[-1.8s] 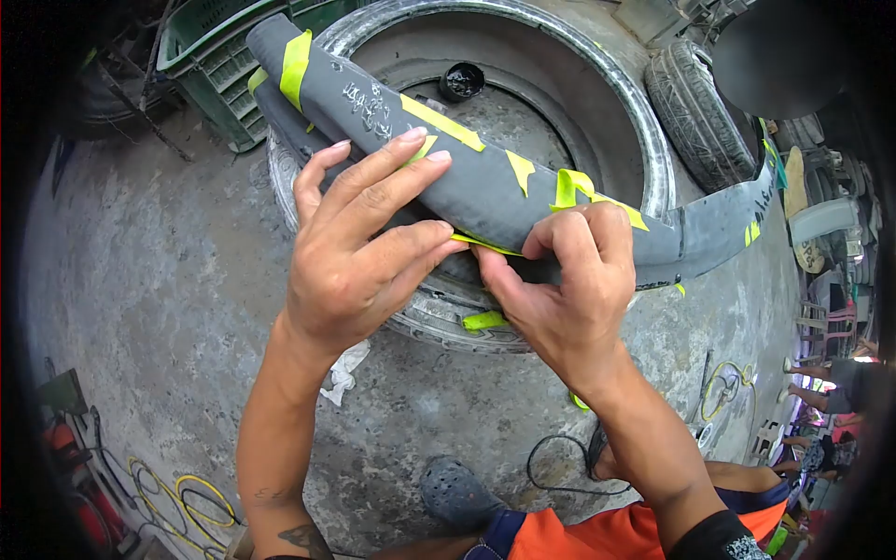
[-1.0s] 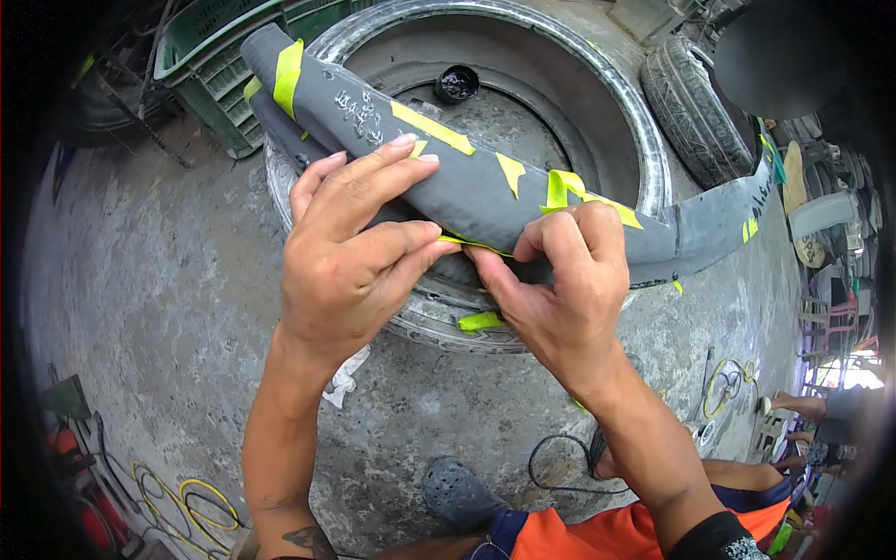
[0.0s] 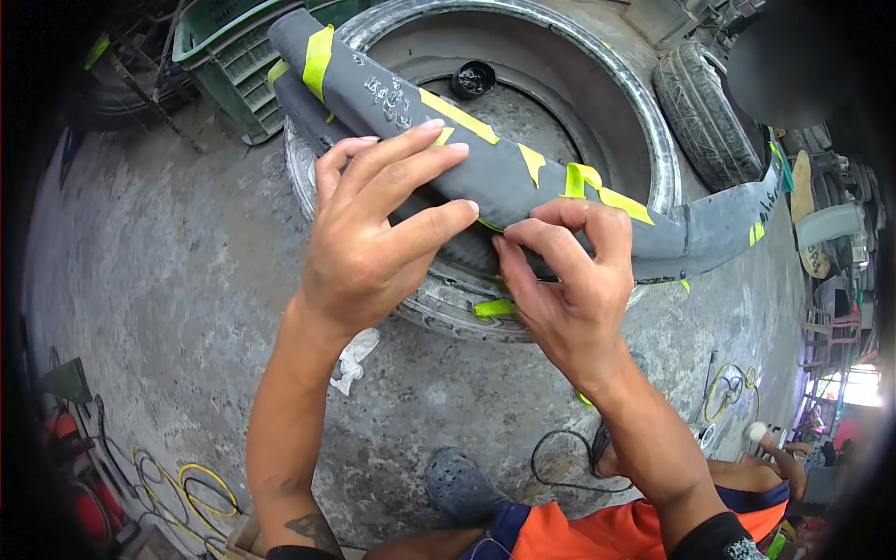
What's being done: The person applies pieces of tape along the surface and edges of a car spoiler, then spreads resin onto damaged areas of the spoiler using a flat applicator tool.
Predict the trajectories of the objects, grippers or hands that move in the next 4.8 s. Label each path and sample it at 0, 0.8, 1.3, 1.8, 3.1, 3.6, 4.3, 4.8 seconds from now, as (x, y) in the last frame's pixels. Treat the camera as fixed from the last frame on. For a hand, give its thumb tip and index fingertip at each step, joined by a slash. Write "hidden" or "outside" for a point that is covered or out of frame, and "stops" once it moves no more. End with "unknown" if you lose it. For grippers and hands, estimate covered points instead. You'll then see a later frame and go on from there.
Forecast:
narrow strip of neon yellow tape: (489, 224) (504, 234) (490, 227) stops
flat metal applicator with yellow-taped handle: (510, 307) (510, 307) (526, 313) (488, 376) (685, 256) (693, 335) (630, 278) (601, 217)
small clear cup of amber resin: hidden hidden hidden hidden (666, 256) (692, 350) (532, 346) (471, 294)
left hand: (441, 222)/(461, 212) (447, 241)/(483, 229) (431, 234)/(457, 206) (423, 254)/(424, 204) (675, 269)/(663, 240) (691, 364)/(692, 318) (544, 374)/(522, 285) (490, 320)/(452, 233)
right hand: (512, 252)/(518, 234) (534, 273)/(542, 258) (558, 366)/(541, 338) (547, 404)/(522, 368) (697, 259)/(700, 253) (713, 315)/(708, 308) (686, 265)/(674, 250) (663, 227)/(652, 203)

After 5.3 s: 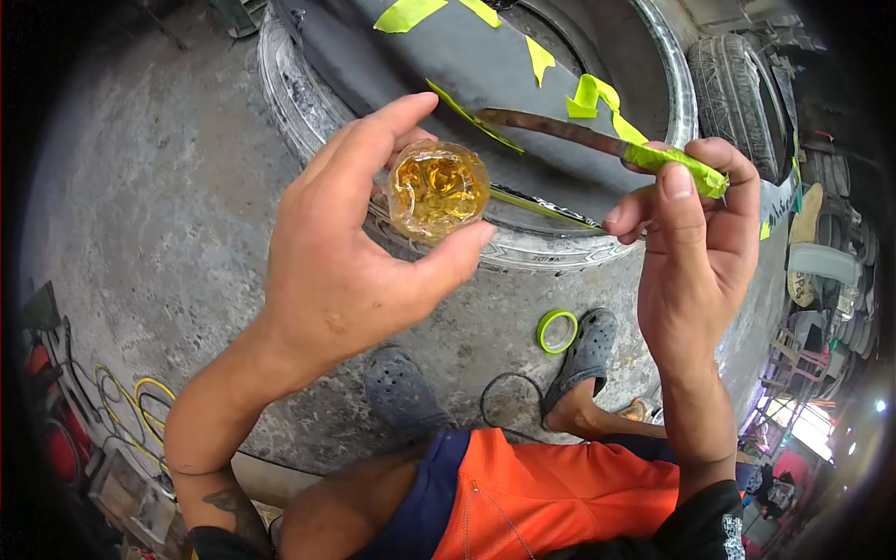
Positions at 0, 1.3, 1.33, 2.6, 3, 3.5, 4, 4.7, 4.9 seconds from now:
flat metal applicator with yellow-taped handle: (609, 144) (591, 155) (591, 154) (602, 172) (617, 184) (615, 186) (624, 193) (619, 172) (628, 163)
small clear cup of amber resin: (437, 192) (455, 214) (456, 214) (467, 222) (472, 227) (461, 219) (456, 217) (456, 181) (451, 171)
left hand: (457, 230)/(436, 98) (476, 253)/(453, 105) (476, 253)/(453, 105) (484, 265)/(461, 110) (488, 267)/(466, 113) (480, 261)/(461, 115) (473, 258)/(459, 125) (477, 230)/(438, 82) (478, 216)/(433, 76)
right hand: (680, 179)/(682, 138) (635, 195)/(680, 149) (638, 196)/(683, 148) (650, 215)/(695, 169) (666, 228)/(710, 187) (664, 228)/(712, 184) (668, 231)/(717, 192) (682, 202)/(694, 164) (688, 196)/(702, 161)

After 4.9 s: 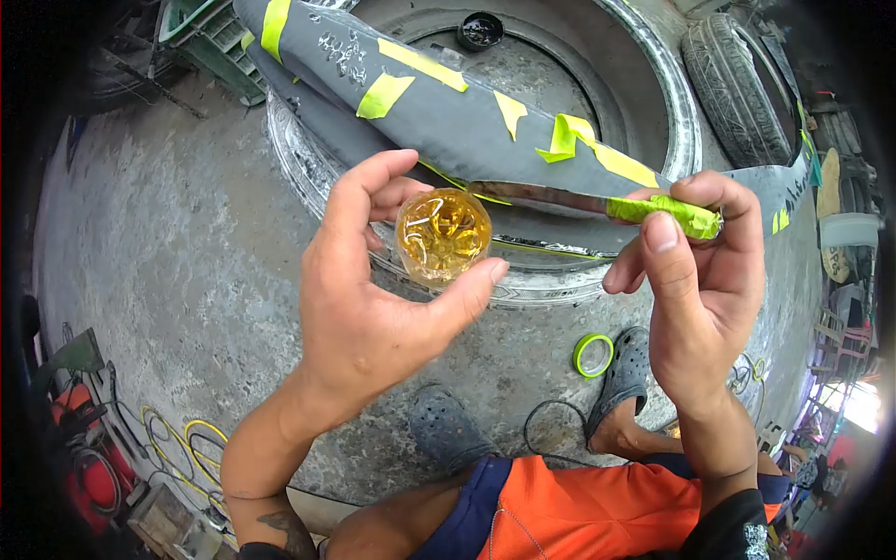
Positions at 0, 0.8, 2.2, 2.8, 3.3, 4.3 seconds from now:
flat metal applicator with yellow-taped handle: (596, 204) (573, 216) (542, 208) (578, 235) (589, 240) (591, 232)
small clear cup of amber resin: (442, 238) (390, 215) (430, 260) (434, 263) (456, 281) (496, 314)
left hand: (474, 272)/(412, 156) (425, 242)/(356, 144) (455, 297)/(426, 170) (459, 299)/(430, 172) unknown
right hand: (658, 225)/(673, 183) (605, 251)/(643, 201) (582, 246)/(619, 193) (622, 269)/(661, 224) (632, 274)/(669, 230) (633, 257)/(666, 203)

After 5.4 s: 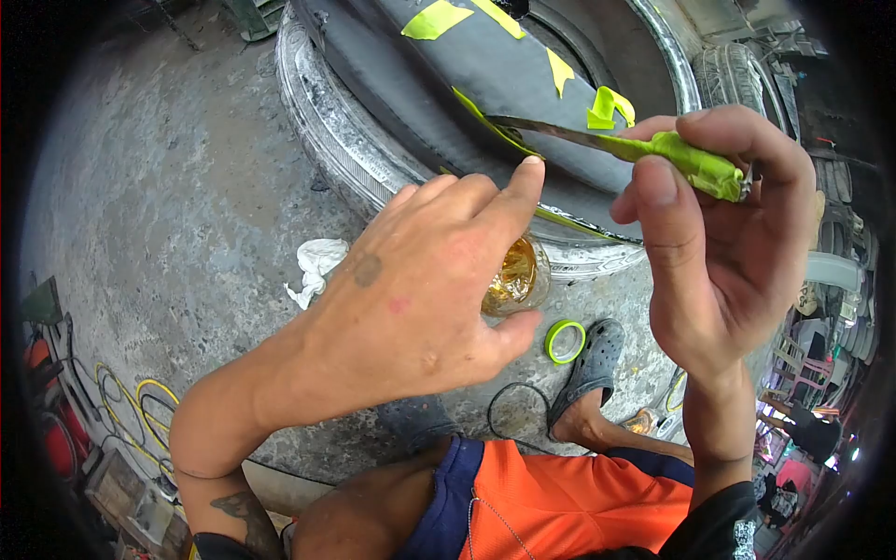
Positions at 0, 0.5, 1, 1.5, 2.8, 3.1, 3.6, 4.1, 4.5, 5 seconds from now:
flat metal applicator with yellow-taped handle: (616, 144) (630, 166) (617, 150) (616, 148) (659, 313) (536, 361) (493, 339) (486, 332) (485, 339) (483, 340)
small clear cup of amber resin: (512, 274) (505, 275) (508, 273) (508, 274) (457, 332) (408, 348) (407, 324) (389, 318) (374, 320) (370, 319)
left hand: (508, 309)/(545, 157) (503, 311)/(531, 167) (509, 306)/(538, 165) (511, 311)/(542, 166) (475, 376)/(439, 239) (435, 371)/(386, 308) (430, 345)/(394, 293) (413, 340)/(382, 289) (395, 335)/(360, 293) (389, 331)/(356, 291)
right hand: (655, 174)/(698, 110) (673, 194)/(715, 137) (652, 179)/(695, 117) (655, 176)/(698, 114) (690, 330)/(714, 284) (535, 374)/(545, 349) (496, 356)/(496, 334) (489, 347)/(489, 325) (486, 353)/(486, 332) (482, 354)/(483, 333)

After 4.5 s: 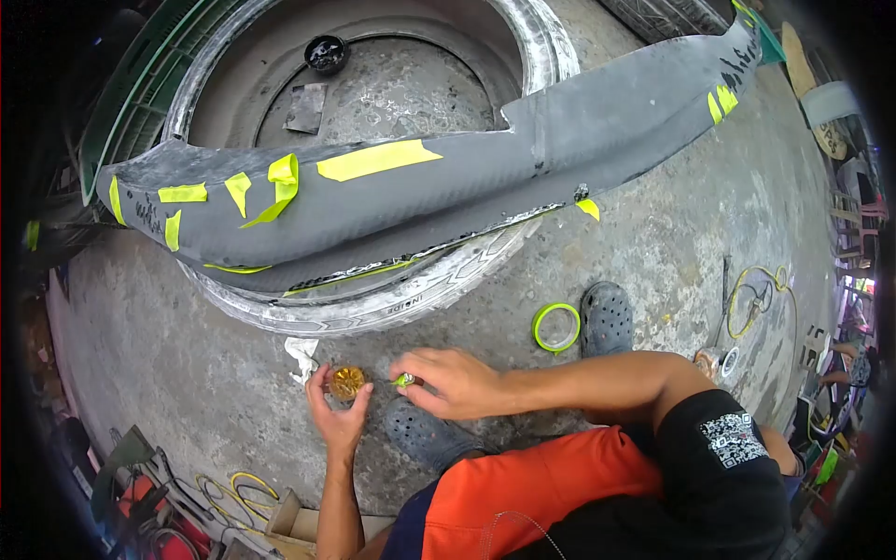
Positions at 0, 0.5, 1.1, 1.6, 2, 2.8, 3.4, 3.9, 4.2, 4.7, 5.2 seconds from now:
small clear cup of amber resin: (344, 382) (346, 382) (346, 378) (344, 377) (332, 378) (346, 377) (354, 381) (509, 406) (668, 328) (673, 171) (677, 163)
left hand: (367, 388)/(326, 366) (365, 385)/(325, 365) (362, 383)/(324, 362) (359, 381)/(322, 363) (363, 380)/(325, 363) (361, 383)/(329, 363) (377, 381)/(335, 361) (493, 419)/(504, 365) (610, 378)/(626, 304) (664, 201)/(639, 170) (661, 195)/(642, 164)
right hand: (408, 392)/(396, 376) (409, 392)/(400, 375) (411, 390)/(402, 374) (414, 391)/(404, 374) (413, 390)/(404, 374) (415, 390)/(408, 373) (441, 400)/(426, 388) (713, 258)/(708, 247) (712, 189)/(708, 179) (701, 168)/(695, 160) (696, 150)/(691, 143)

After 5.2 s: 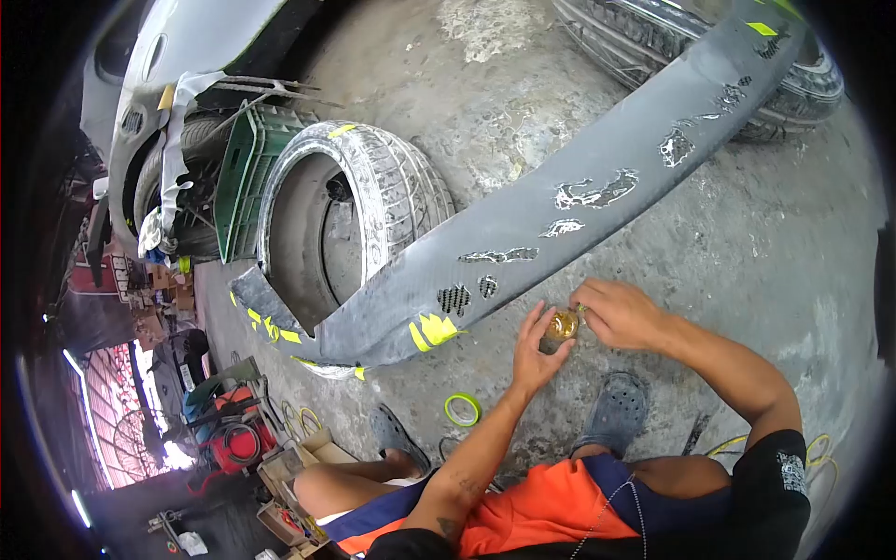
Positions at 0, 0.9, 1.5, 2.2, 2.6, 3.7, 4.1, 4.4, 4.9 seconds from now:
flat metal applicator with yellow-taped handle: hidden (625, 322) (520, 321) (518, 295) (524, 290) (583, 312) (570, 298) (575, 290) (553, 289)
small clear cup of amber resin: (561, 325) (542, 329) stops
left hand: (572, 342)/(553, 307) (557, 355)/(533, 310) (408, 464)/(412, 426) stops
right hand: (592, 313)/(579, 306) (636, 324)/(646, 302) (539, 353)/(554, 321) (552, 329)/(550, 310) (557, 320)/(559, 302) (621, 340)/(628, 305) (611, 325)/(617, 294) (616, 307)/(620, 278) (587, 320)/(591, 296)

